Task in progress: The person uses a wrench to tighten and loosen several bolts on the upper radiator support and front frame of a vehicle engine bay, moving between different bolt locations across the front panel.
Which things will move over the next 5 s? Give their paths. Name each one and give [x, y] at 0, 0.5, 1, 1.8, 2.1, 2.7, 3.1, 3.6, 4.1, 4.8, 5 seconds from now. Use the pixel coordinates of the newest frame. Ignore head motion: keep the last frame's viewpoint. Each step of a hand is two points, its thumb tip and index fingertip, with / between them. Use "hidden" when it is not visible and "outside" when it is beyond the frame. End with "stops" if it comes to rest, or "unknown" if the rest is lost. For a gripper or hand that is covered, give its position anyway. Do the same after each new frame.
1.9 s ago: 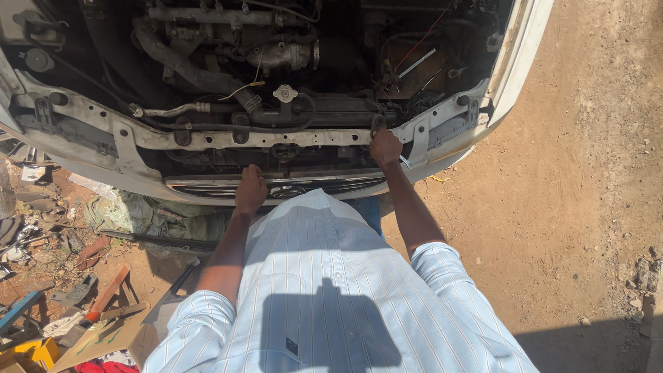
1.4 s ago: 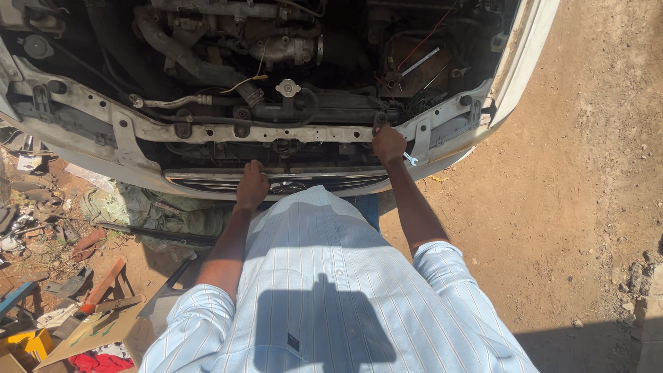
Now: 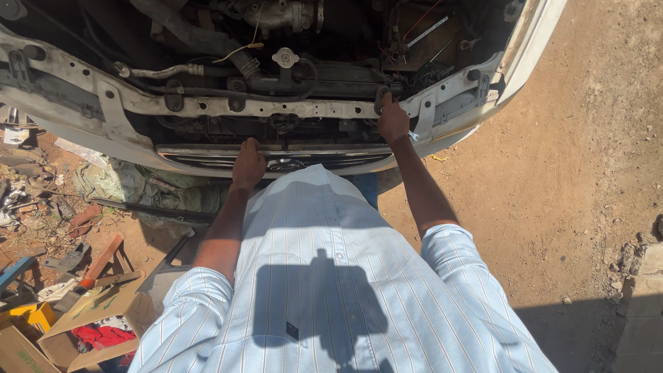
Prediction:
silver combination wrench: [411, 135] hidden hidden [411, 134] [406, 130] [395, 120] [387, 113] [389, 115] [386, 111] [389, 113] [386, 119]
left hand: [259, 153]/[256, 145] [258, 154]/[256, 146] [257, 153]/[254, 146] [254, 150]/[251, 143] [251, 146]/[249, 140] [241, 106]/[231, 98] [241, 101]/[234, 108] [240, 103]/[231, 112] [239, 111]/[234, 101] [240, 103]/[235, 113] [241, 104]/[234, 108]
right hand: [384, 116]/[387, 97] [382, 110]/[386, 104] [379, 111]/[382, 104] [377, 103]/[385, 114] [377, 100]/[387, 116] [377, 106]/[388, 104] [385, 110]/[391, 107] [385, 115]/[389, 111] [379, 108]/[387, 105] [381, 111]/[388, 106] [382, 120]/[388, 112]

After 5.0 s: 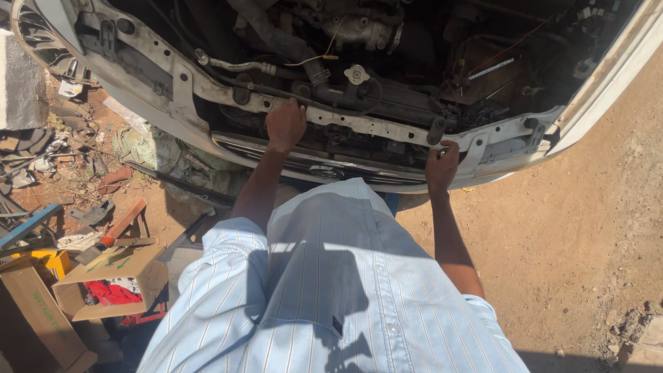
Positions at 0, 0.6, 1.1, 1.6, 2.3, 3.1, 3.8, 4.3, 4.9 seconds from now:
silver combination wrench: [439, 151] [328, 163] [231, 111] [231, 115] [222, 107] [220, 93] [222, 102] [221, 105] [226, 110]
left hand: [302, 109]/[294, 111] [274, 123]/[267, 126] [222, 110]/[225, 103] [219, 114]/[213, 97] [205, 104]/[203, 105] [206, 79]/[198, 70] [206, 98]/[201, 118] [207, 98]/[202, 118] [211, 102]/[206, 120]
right hand: [435, 151]/[443, 145] [326, 145]/[325, 149] [239, 126]/[241, 123] [226, 137]/[225, 136] [220, 107]/[214, 108] [216, 88]/[208, 90] [222, 111]/[210, 113] [220, 112]/[205, 114] [225, 119]/[216, 121]

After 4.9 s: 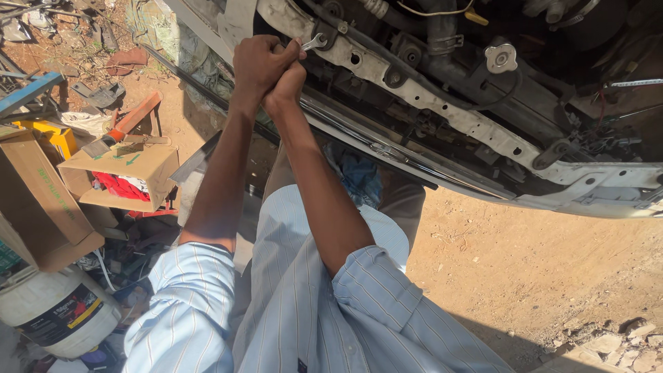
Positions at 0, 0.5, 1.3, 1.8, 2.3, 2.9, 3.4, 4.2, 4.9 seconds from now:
silver combination wrench: [308, 47] [321, 56] [310, 52] [304, 50] [341, 71] [349, 32] outside [340, 102] [452, 180]
left hand: [298, 39]/[280, 61] [322, 65]/[337, 77] [260, 29]/[262, 33] [289, 39]/[289, 42] [343, 64]/[351, 72] [335, 56]/[336, 59] outside [314, 53]/[310, 33] [337, 45]/[325, 50]
right hand: [297, 54]/[283, 52] [328, 70]/[320, 92] outside [273, 77]/[270, 63] [317, 112]/[318, 113] [377, 22]/[385, 35] [255, 5]/outside [341, 135]/[345, 131] [434, 200]/[436, 196]

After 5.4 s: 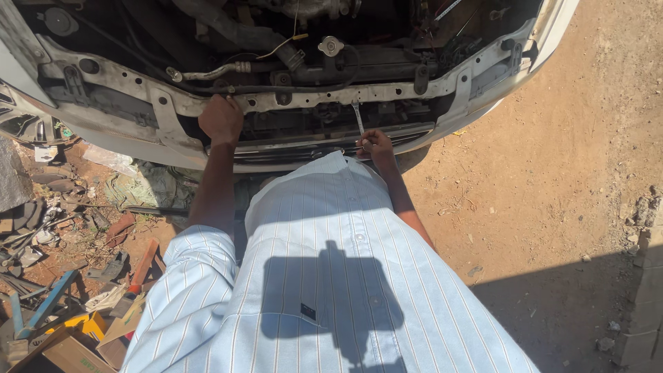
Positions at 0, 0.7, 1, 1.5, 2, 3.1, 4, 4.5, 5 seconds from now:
silver combination wrench: [359, 122] [342, 119] [314, 127] [322, 125] [321, 125] [326, 123] [323, 124] [329, 126] [328, 126]
left hand: [229, 99]/[223, 107] [221, 101]/[223, 112] [221, 99]/[221, 109] [221, 103]/[219, 110] [220, 98]/[221, 109] [217, 101]/[215, 108] [216, 92]/[219, 103] [213, 106]/[211, 108] [216, 100]/[219, 107]
right hand: [365, 141]/[363, 138] [349, 133]/[348, 131] [327, 142]/[325, 141] [330, 139]/[328, 137] [329, 141]/[328, 138] [333, 140]/[331, 138] [331, 140]/[329, 139] [336, 144]/[335, 142] [337, 142]/[335, 141]

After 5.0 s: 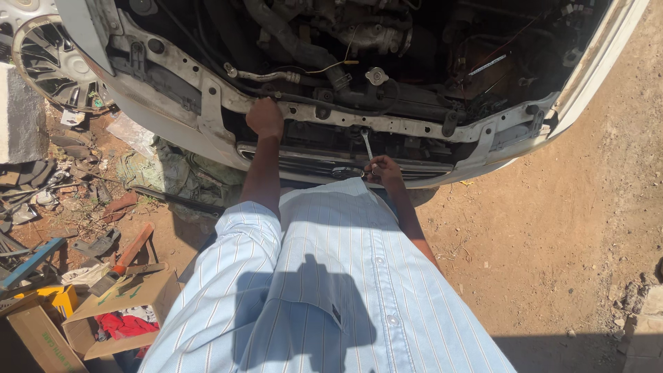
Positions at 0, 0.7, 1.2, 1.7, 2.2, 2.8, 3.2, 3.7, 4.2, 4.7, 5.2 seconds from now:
silver combination wrench: [368, 147] [369, 146] [368, 146] [371, 145] [353, 143] [316, 143] [281, 105] [263, 105] [251, 106] [258, 112] [256, 110]
left hand: [270, 104]/[270, 111] [271, 105]/[264, 113] [275, 113]/[271, 118] [269, 106]/[263, 114] [267, 109]/[258, 108] [269, 107]/[263, 118] [260, 115]/[257, 109] [250, 123]/[248, 106] [230, 133]/[225, 112] [238, 134]/[239, 103] [238, 131]/[242, 104]
right hand: [373, 163]/[371, 162] [373, 163]/[371, 161] [373, 162]/[372, 161] [375, 164]/[374, 163] [359, 158]/[358, 158] [330, 157]/[328, 148] [280, 115]/[291, 118] [268, 106]/[277, 109] [265, 104]/[259, 95] [269, 114]/[276, 112] [270, 117]/[268, 102]

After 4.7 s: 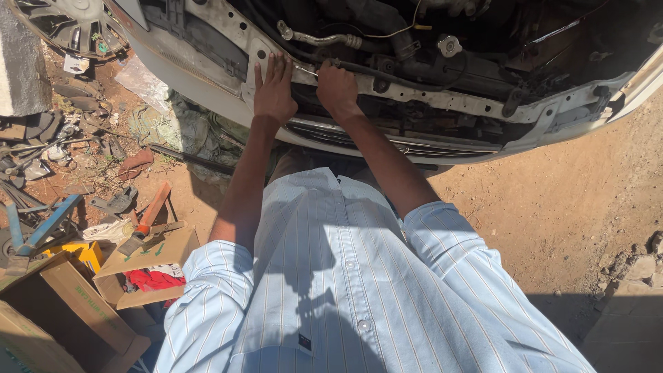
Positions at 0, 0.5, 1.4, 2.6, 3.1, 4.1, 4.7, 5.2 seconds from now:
right hand: [322, 76]/[330, 73] [326, 82]/[326, 63] [316, 72]/[328, 79] [323, 79]/[326, 72] [317, 82]/[328, 79] [317, 80]/[329, 82] [324, 86]/[323, 70] [327, 88]/[328, 86]

